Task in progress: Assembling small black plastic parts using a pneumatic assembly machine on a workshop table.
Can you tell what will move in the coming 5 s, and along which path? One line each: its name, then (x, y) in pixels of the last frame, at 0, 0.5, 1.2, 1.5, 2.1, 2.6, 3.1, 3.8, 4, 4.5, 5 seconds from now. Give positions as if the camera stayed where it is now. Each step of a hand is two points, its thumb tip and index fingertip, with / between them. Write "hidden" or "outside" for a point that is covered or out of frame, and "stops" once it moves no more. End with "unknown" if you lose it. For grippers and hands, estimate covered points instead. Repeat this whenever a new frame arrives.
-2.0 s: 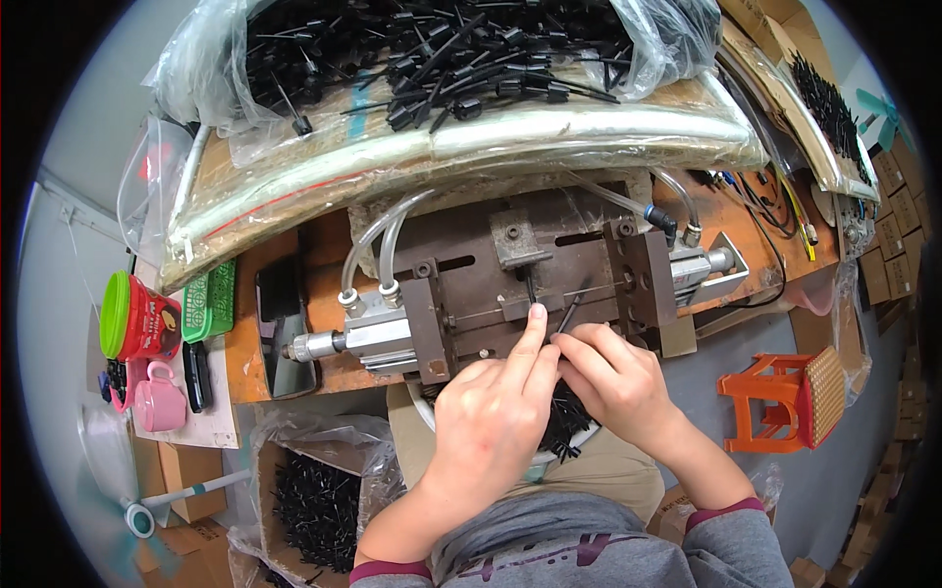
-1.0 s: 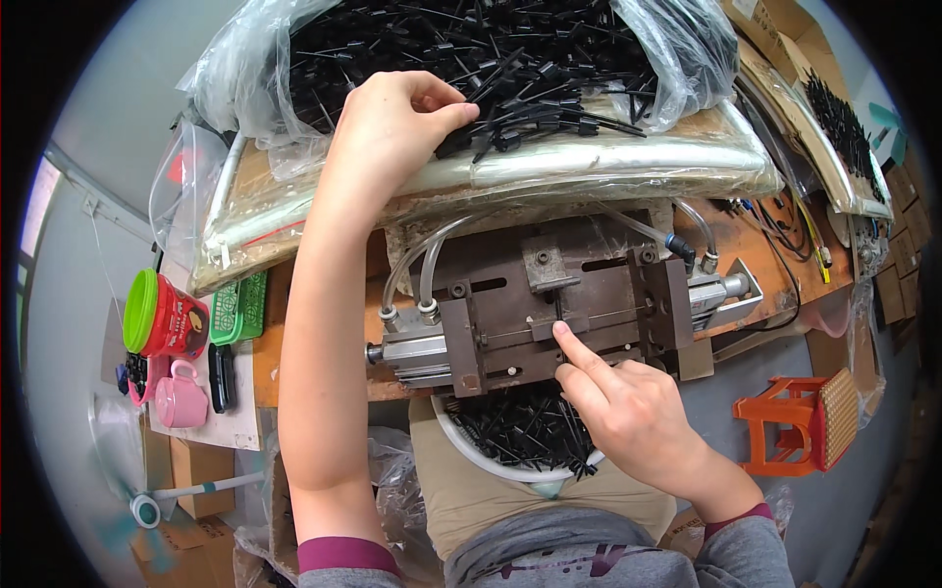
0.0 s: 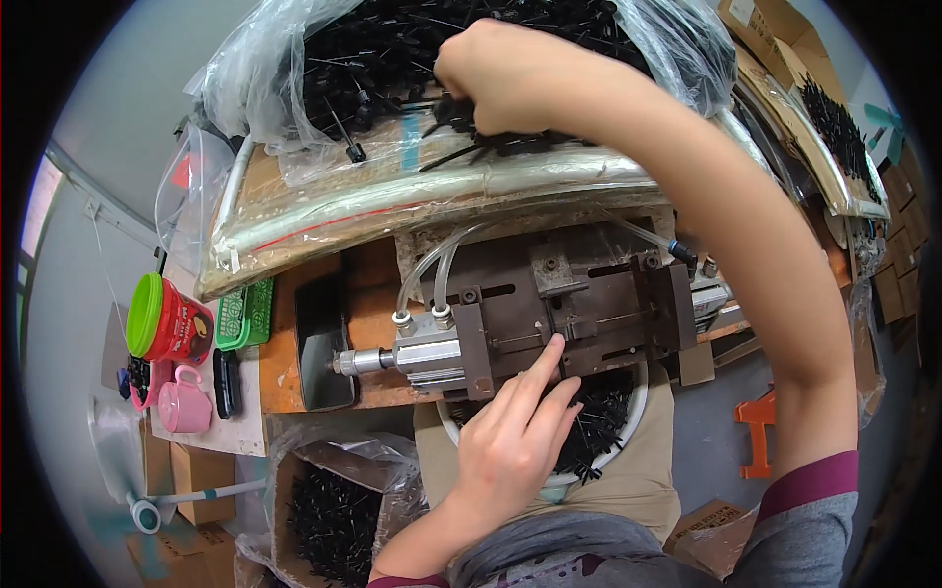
black plastic stem part: (551, 318) (569, 309) hidden hidden hidden hidden hidden hidden hidden hidden hidden
bunch of black plastic stem parts: (459, 112) (646, 27) (706, 247) (698, 338) (645, 378) (676, 378) (610, 346) (698, 352) (638, 372) (564, 316) (571, 354)
black plastic stem part: hidden hidden (562, 342) (565, 318) (571, 342) hidden hidden hidden hidden hidden hidden
black plastic stem part: hidden hidden hidden hidden (592, 355) (562, 316) hidden hidden hidden hidden hidden
black plastic stem part: hidden hidden hidden hidden hidden hidden (588, 341) (564, 315) (565, 320) hidden hidden
left hand: (570, 410)/(568, 384) (582, 397)/(579, 374) (581, 433)/(573, 400) (579, 400)/(578, 375) (592, 427)/(593, 389) (579, 403)/(577, 376) (606, 443)/(604, 410) (574, 404)/(574, 378) (563, 386)/(562, 356) (505, 142)/(491, 119) (502, 155)/(486, 141)
right hand: (495, 108)/(467, 91) (625, 17)/(617, 33) (685, 253)/(676, 203) (672, 338)/(686, 283) (623, 398)/(621, 371) (644, 374)/(655, 340) (599, 405)/(598, 386) (663, 400)/(695, 348) (629, 411)/(642, 386) (588, 397)/(585, 384) (582, 318)/(602, 289)

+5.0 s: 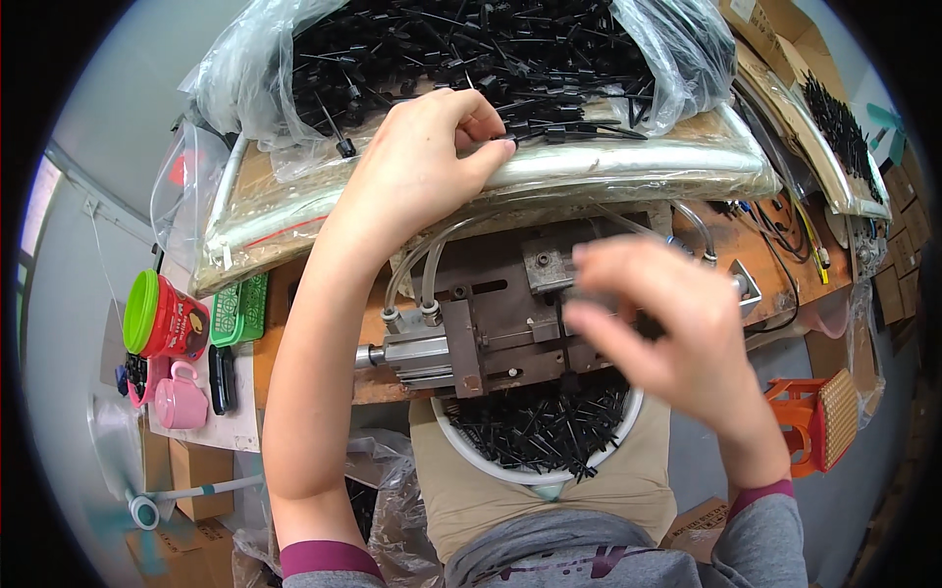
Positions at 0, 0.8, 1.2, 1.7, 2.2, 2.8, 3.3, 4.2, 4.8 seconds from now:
black plastic stem part: (493, 143) (551, 324) (546, 319) (557, 318) (563, 311) hidden hidden hidden hidden
black plastic stem part: hidden (602, 160) (602, 160) (627, 238) (646, 328) (557, 318) (561, 309) hidden hidden
bunch of black plastic stem parts: hidden hidden hidden hidden hidden (571, 115) (572, 125) (668, 279) (707, 348)
black plastic stem part: hidden hidden hidden hidden hidden hidden hidden (537, 333) (561, 315)
left hand: (501, 147)/(484, 133) (530, 373)/(531, 365) (561, 423)/(562, 389) (571, 409)/(573, 382) (572, 401)/(573, 375) (576, 407)/(570, 383) (577, 398)/(573, 374) (547, 406)/(532, 367) (571, 400)/(572, 373)
right hand: (579, 316)/(600, 286) (554, 131)/(546, 104) (553, 116)/(538, 65) (649, 215)/(650, 205) (662, 295)/(667, 289) (563, 120)/(568, 88) (590, 136)/(594, 125) (679, 291)/(654, 275) (695, 356)/(678, 356)

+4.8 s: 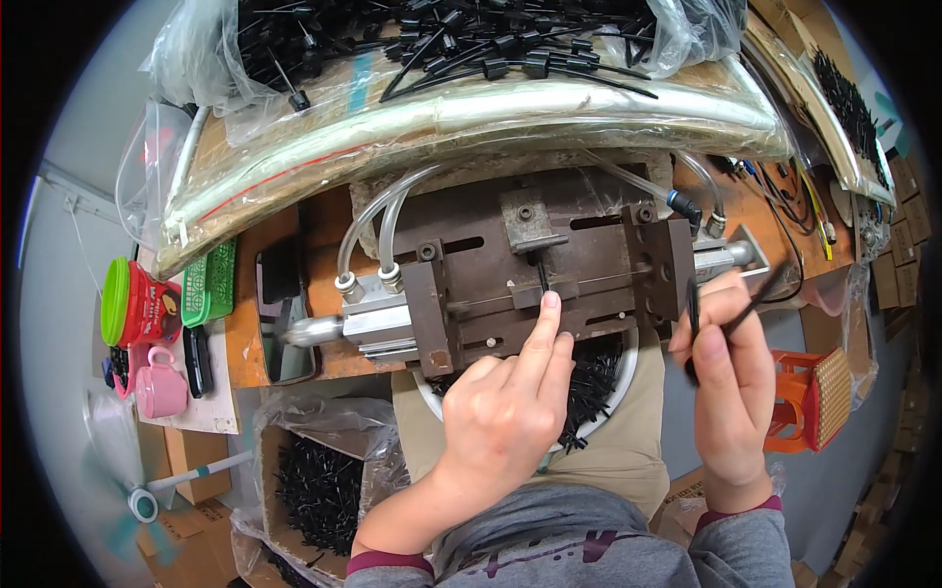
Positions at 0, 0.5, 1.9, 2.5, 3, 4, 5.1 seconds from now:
bunch of black plastic stem parts: (714, 323) (682, 285) (540, 270) hidden hidden hidden hidden
bunch of black plastic stem parts: hidden hidden (565, 54) (663, 88) (655, 279) (632, 416) (674, 353)
black plastic stem part: hidden hidden hidden hidden (566, 324) (546, 300) hidden
black plastic stem part: hidden hidden hidden hidden hidden (594, 406) (543, 279)
left hand: (555, 372)/(555, 343) (566, 396)/(571, 364) (548, 369)/(553, 348) (576, 365)/(560, 321) (562, 390)/(567, 368) (595, 422)/(613, 364) (558, 369)/(555, 344)
right hand: (700, 333)/(679, 331) (664, 319)/(632, 335) (587, 74)/(589, 50) (635, 102)/(637, 145) (628, 277)/(605, 285) (625, 423)/(621, 392) (635, 387)/(616, 404)

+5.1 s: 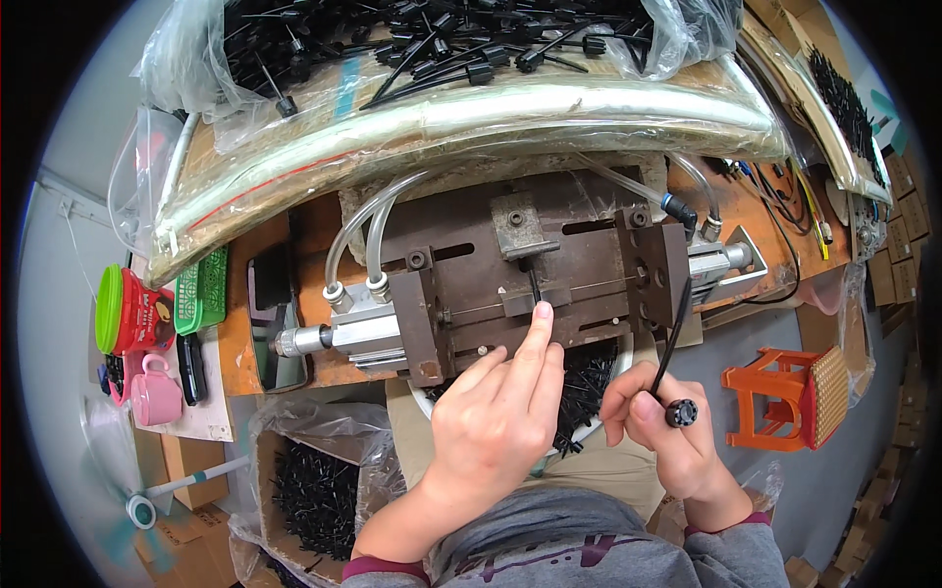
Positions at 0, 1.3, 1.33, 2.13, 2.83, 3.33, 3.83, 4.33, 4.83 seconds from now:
bunch of black plastic stem parts: (668, 360) (667, 417) (666, 413) (529, 367) (504, 284) hidden hidden hidden hidden
black plastic stem part: hidden hidden hidden hidden hidden hidden hidden (486, 68) (525, 281)
bunch of black plastic stem parts: hidden hidden hidden hidden hidden hidden (569, 66) (601, 70) (617, 96)
left hand: (551, 376)/(547, 351) (546, 383)/(552, 353) (544, 381)/(550, 351) (535, 415)/(548, 400) (515, 360)/(513, 342) (530, 367)/(525, 346) (576, 415)/(565, 381) (456, 76)/(450, 56) (546, 394)/(546, 361)
right hand: (629, 395)/(610, 412) (610, 396)/(597, 379) (610, 391)/(601, 371) (566, 239)/(574, 186) (434, 83)/(475, 50) (476, 80)/(486, 56) (553, 59)/(550, 55) (603, 85)/(594, 61) (640, 117)/(623, 88)

